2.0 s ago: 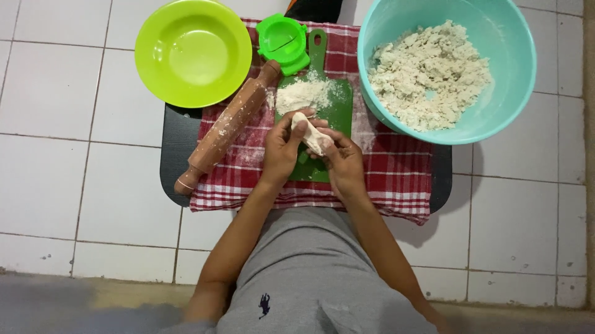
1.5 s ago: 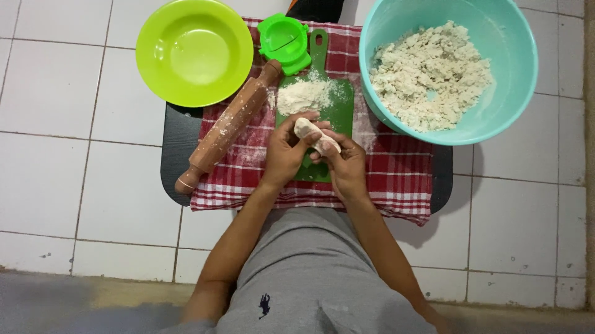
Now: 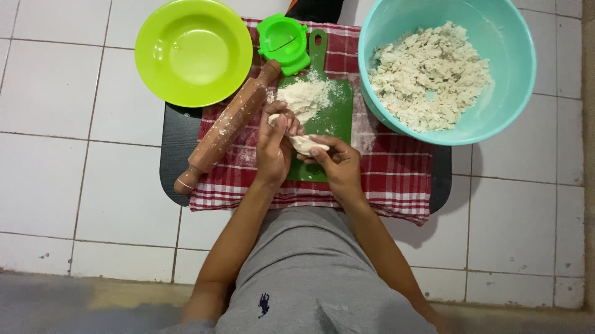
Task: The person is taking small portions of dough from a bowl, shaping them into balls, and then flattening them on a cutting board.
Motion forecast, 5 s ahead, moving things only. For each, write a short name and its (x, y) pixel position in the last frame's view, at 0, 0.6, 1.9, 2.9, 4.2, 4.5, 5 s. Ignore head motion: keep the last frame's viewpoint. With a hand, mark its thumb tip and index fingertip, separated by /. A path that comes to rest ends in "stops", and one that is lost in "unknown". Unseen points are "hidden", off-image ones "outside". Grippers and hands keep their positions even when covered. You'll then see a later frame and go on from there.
small piece of white dough: (300, 141) (294, 139) (317, 144) (315, 138) (296, 139) (295, 142) (290, 142)
left hand: (280, 116)/(284, 104) (252, 112)/(269, 111) (324, 149)/(334, 117) (329, 144)/(323, 107) (276, 116)/(278, 114) (278, 116)/(279, 115) (260, 116)/(272, 115)
right hand: (313, 150)/(314, 135) (311, 151)/(309, 143) (330, 145)/(320, 134) (323, 150)/(320, 136) (307, 154)/(305, 137) (306, 153)/(302, 138) (308, 154)/(303, 142)

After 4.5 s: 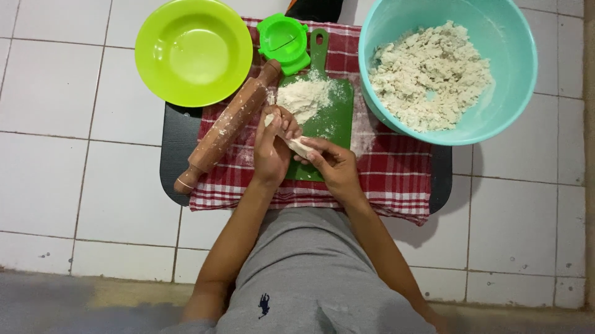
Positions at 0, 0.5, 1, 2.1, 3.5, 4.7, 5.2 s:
small piece of white dough: (294, 142) (289, 142) (291, 138) (319, 140) (315, 137) (292, 140) (293, 137)
left hand: (277, 116)/(278, 114) (259, 116)/(271, 115) (247, 118)/(270, 105) (328, 145)/(316, 98) (324, 137)/(322, 122) (257, 110)/(262, 105) (257, 117)/(270, 104)
right hand: (305, 153)/(301, 137) (307, 154)/(303, 142) (316, 148)/(307, 135) (325, 147)/(318, 130) (326, 147)/(323, 133) (314, 148)/(310, 135) (321, 146)/(313, 135)

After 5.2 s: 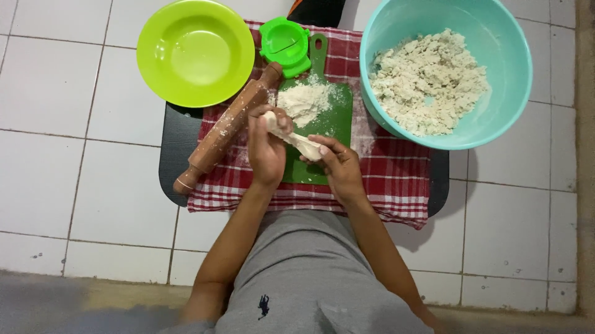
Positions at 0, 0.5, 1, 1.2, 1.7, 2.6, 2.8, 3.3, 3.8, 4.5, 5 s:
small piece of white dough: (294, 139) (317, 145) (326, 150) (326, 146) (325, 137) (294, 156) (295, 152) (290, 152) (288, 147) (303, 140) (318, 149)
left hand: (260, 118)/(272, 106) (329, 154)/(326, 128) (345, 165)/(345, 139) (351, 174)/(340, 118) (335, 147)/(314, 105) (265, 116)/(278, 119) (259, 115)/(275, 114) (245, 116)/(261, 117) (240, 112)/(258, 110) (296, 131)/(288, 114) (333, 158)/(323, 142)
right hand: (321, 149)/(313, 138) (326, 148)/(319, 136) (347, 148)/(333, 143) (345, 143)/(328, 130) (329, 148)/(340, 117) (295, 170)/(298, 157) (301, 163)/(301, 153) (306, 162)/(304, 153) (314, 158)/(309, 148) (322, 149)/(315, 133) (338, 146)/(320, 139)

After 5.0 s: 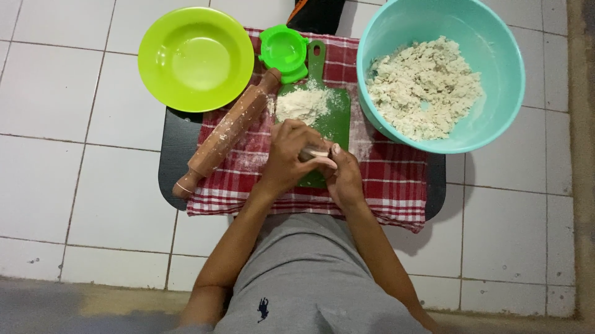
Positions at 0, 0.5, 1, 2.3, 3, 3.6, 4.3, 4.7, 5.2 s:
small piece of white dough: (317, 151) (317, 145) (316, 144) (322, 145) (323, 145) (325, 142) (323, 136) (325, 142) (327, 142)
left hand: (331, 160)/(322, 144) (325, 147)/(297, 101) (332, 145)/(327, 128) (313, 151)/(314, 135) (309, 147)/(309, 135) (305, 142)/(306, 133) (307, 140)/(303, 124) (320, 151)/(320, 142) (318, 151)/(320, 135)
right hand: (337, 149)/(319, 142) (326, 153)/(322, 135) (324, 154)/(327, 138) (332, 152)/(334, 139) (338, 148)/(339, 136) (347, 145)/(347, 134) (341, 146)/(340, 129) (331, 148)/(327, 133) (330, 151)/(328, 134)

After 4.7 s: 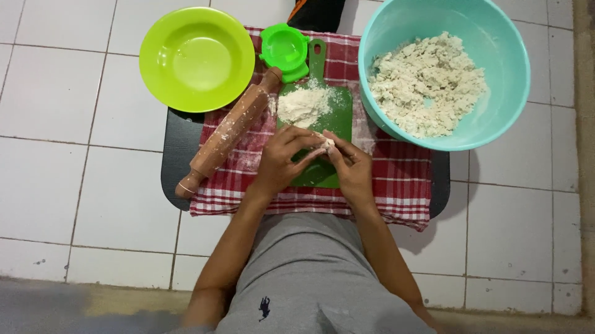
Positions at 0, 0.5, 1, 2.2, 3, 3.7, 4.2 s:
left hand: (320, 150)/(320, 142) (318, 151)/(319, 135) (326, 159)/(323, 132) (307, 145)/(307, 131) (299, 138)/(300, 127) (296, 137)/(295, 126) (304, 139)/(306, 119)
right hand: (331, 148)/(327, 132) (330, 151)/(328, 133) (324, 156)/(323, 141) (339, 146)/(338, 137) (355, 145)/(356, 137) (361, 144)/(360, 134) (348, 145)/(343, 132)

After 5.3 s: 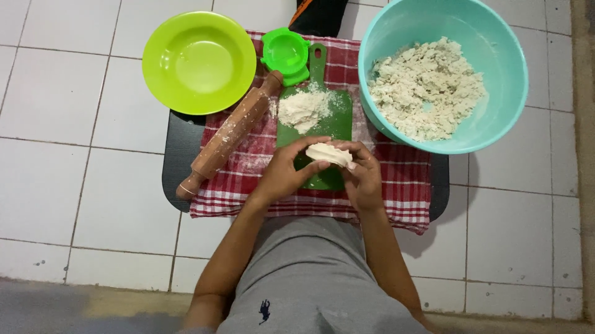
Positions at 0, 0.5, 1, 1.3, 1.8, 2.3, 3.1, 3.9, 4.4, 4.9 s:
small piece of white dough: (330, 154) (325, 149) (326, 150) (316, 143) (328, 150) (327, 153) (325, 150) (324, 154) (321, 146) (321, 149)
left hand: (328, 166)/(330, 140) (323, 162)/(321, 139) (316, 158)/(316, 140) (299, 147)/(299, 131) (328, 158)/(328, 137) (330, 163)/(330, 140) (327, 163)/(326, 140) (321, 153)/(317, 152) (328, 162)/(320, 121) (323, 150)/(321, 144)
right hand: (348, 165)/(340, 148) (330, 158)/(331, 142) (332, 158)/(336, 142) (356, 150)/(357, 138) (333, 155)/(332, 138) (331, 157)/(336, 142) (333, 156)/(325, 133) (333, 157)/(333, 152) (338, 150)/(332, 144) (334, 151)/(334, 131)

